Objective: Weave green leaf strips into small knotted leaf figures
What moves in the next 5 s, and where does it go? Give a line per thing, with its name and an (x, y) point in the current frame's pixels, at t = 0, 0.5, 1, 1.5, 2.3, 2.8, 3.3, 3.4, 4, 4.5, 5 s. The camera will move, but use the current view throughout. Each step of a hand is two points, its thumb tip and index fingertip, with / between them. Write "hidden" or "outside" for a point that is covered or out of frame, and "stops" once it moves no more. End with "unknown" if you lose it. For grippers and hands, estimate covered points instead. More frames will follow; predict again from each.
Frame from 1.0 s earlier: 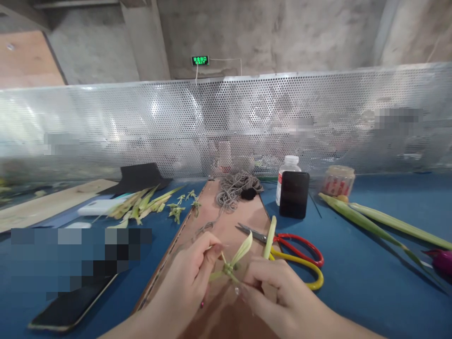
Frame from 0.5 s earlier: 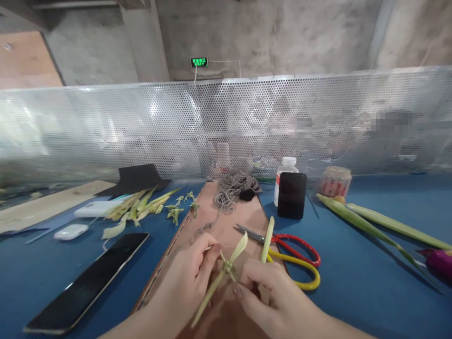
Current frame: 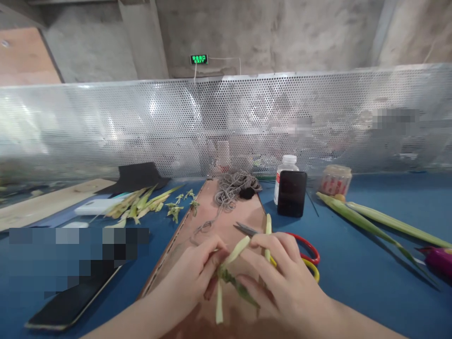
knotted leaf figure with loose ends: (225, 272) (225, 272) (236, 261) (237, 266) (240, 266) (240, 269) (242, 261) (242, 254) (239, 256) (238, 263) (242, 256)
left hand: (228, 248)/(226, 268) (226, 248)/(226, 249) (226, 255)/(227, 237) (225, 258)/(227, 246) (227, 262)/(230, 248) (224, 267)/(241, 255) (225, 261)/(238, 243) (228, 255)/(232, 248) (240, 268)/(243, 274) (240, 276)/(239, 280) (232, 251)/(234, 279)
right hand: (247, 273)/(240, 262) (243, 268)/(239, 275) (249, 259)/(243, 265) (247, 272)/(229, 254) (246, 263)/(227, 246) (242, 265)/(225, 255) (246, 260)/(230, 241) (248, 253)/(234, 233) (242, 261)/(229, 232) (243, 262)/(232, 232) (249, 261)/(237, 228)

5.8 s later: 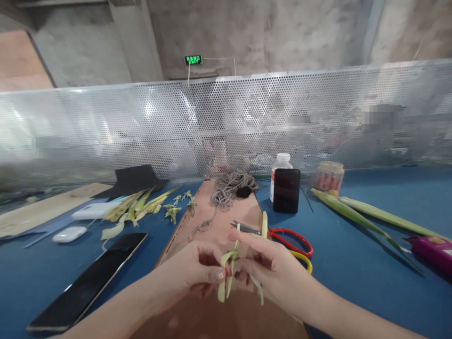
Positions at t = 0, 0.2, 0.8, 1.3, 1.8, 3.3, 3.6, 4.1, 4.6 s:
left hand: (230, 273)/(226, 275) (233, 272)/(228, 271) (236, 276)/(234, 265) (230, 261)/(237, 275) (232, 260)/(231, 274) (236, 256)/(235, 257) (234, 254)/(238, 257) (236, 264)/(241, 263) (237, 262)/(241, 267)
right hand: (238, 262)/(227, 231) (231, 268)/(223, 237) (234, 267)/(225, 231) (242, 265)/(228, 230) (242, 269)/(227, 230) (235, 264)/(230, 223) (241, 270)/(229, 228) (242, 276)/(227, 232) (235, 275)/(227, 233)

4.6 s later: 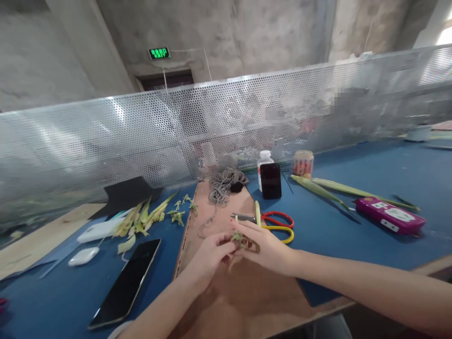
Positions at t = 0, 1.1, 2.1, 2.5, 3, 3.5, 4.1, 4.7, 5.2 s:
knotted leaf figure with loose ends: (239, 239) (238, 236) (240, 230) (237, 232) (238, 232) (238, 240) stops
left hand: (240, 241)/(244, 243) (236, 235)/(237, 233) (234, 231)/(234, 230) (237, 234)/(230, 233) (239, 241)/(240, 237) (240, 247)/(240, 251) (239, 246)/(233, 246) (241, 247)/(241, 247) (241, 246)/(247, 247)
right hand: (240, 250)/(230, 223) (240, 248)/(230, 225) (245, 231)/(235, 217) (244, 232)/(234, 219) (246, 233)/(235, 225) (242, 235)/(239, 238) stops

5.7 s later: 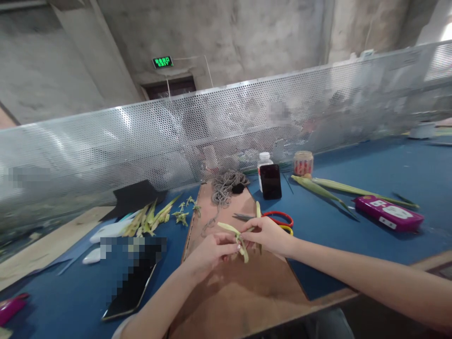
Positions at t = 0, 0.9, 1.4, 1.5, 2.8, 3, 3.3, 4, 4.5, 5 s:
pale narrow leaf strip: (258, 211) (258, 211) (258, 211) (258, 211) (258, 211) (258, 211) (258, 211) (247, 213) (249, 217) (244, 216)
left hand: (242, 247)/(243, 247) (242, 242)/(241, 242) (242, 237)/(242, 237) (242, 237)/(241, 237) (238, 236)/(237, 237) (234, 235)/(236, 235) (239, 240)/(238, 230) (235, 234)/(239, 235) (231, 240)/(235, 243) (235, 243)/(239, 243)
right hand: (240, 235)/(240, 236) (241, 232)/(241, 235) (241, 232)/(242, 234) (241, 232)/(241, 233) (241, 232)/(239, 232) (243, 226)/(241, 228) (243, 226)/(243, 227) (242, 234)/(244, 239) (255, 223)/(251, 215) (258, 220)/(250, 212)

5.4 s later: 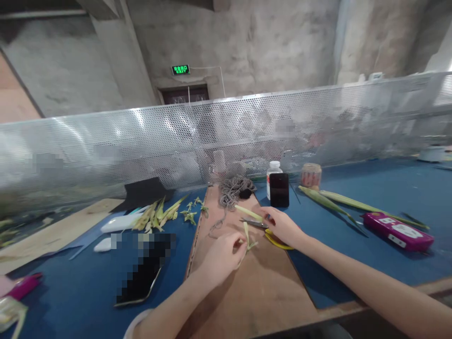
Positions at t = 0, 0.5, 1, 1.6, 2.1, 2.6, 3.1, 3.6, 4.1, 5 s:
red and yellow scissors: (268, 230) (268, 230) (266, 230) (266, 228) (264, 228) (266, 227) (268, 227) (269, 226) (269, 217) (268, 201)
pale narrow leaf strip: (251, 215) (254, 213) (247, 229) stops
long tapered green leaf: hidden hidden hidden hidden hidden (169, 202) (167, 193) (195, 196) (208, 193) (218, 200)
left hand: (244, 243)/(249, 246) (243, 243)/(248, 245) (177, 204)/(178, 203) (162, 217)/(156, 222) (152, 209)/(147, 207) (166, 203)/(163, 200) (165, 196)/(169, 195) (191, 203)/(191, 203) (202, 208)/(200, 210) (211, 214)/(211, 215)
right hand: (266, 220)/(258, 211) (269, 215)/(262, 205) (267, 217)/(261, 209) (266, 220)/(260, 221) (264, 222)/(258, 224) (266, 222)/(260, 225) (274, 222)/(277, 220) (274, 228)/(281, 228) unknown

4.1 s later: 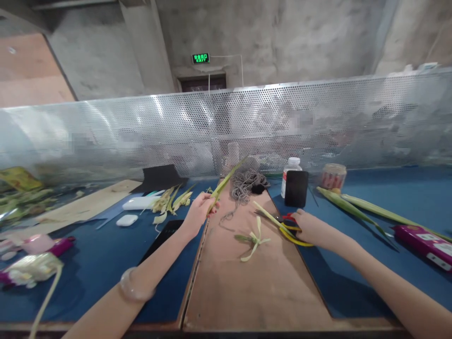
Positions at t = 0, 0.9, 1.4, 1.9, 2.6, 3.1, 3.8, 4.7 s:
red and yellow scissors: (284, 216) (285, 199) (287, 201) (259, 222) (256, 228) (255, 229) (256, 231) (256, 233)
long tapered green leaf: (223, 185) (233, 193) (229, 187) (237, 187) (245, 193) (245, 192) (249, 195) (250, 197)
left hand: (216, 198)/(214, 200) (225, 206)/(225, 207) (222, 202)/(223, 202) (226, 205)/(224, 209) (231, 209)/(227, 214) (231, 210)/(227, 215) (232, 213)/(229, 218) (236, 216)/(233, 221)

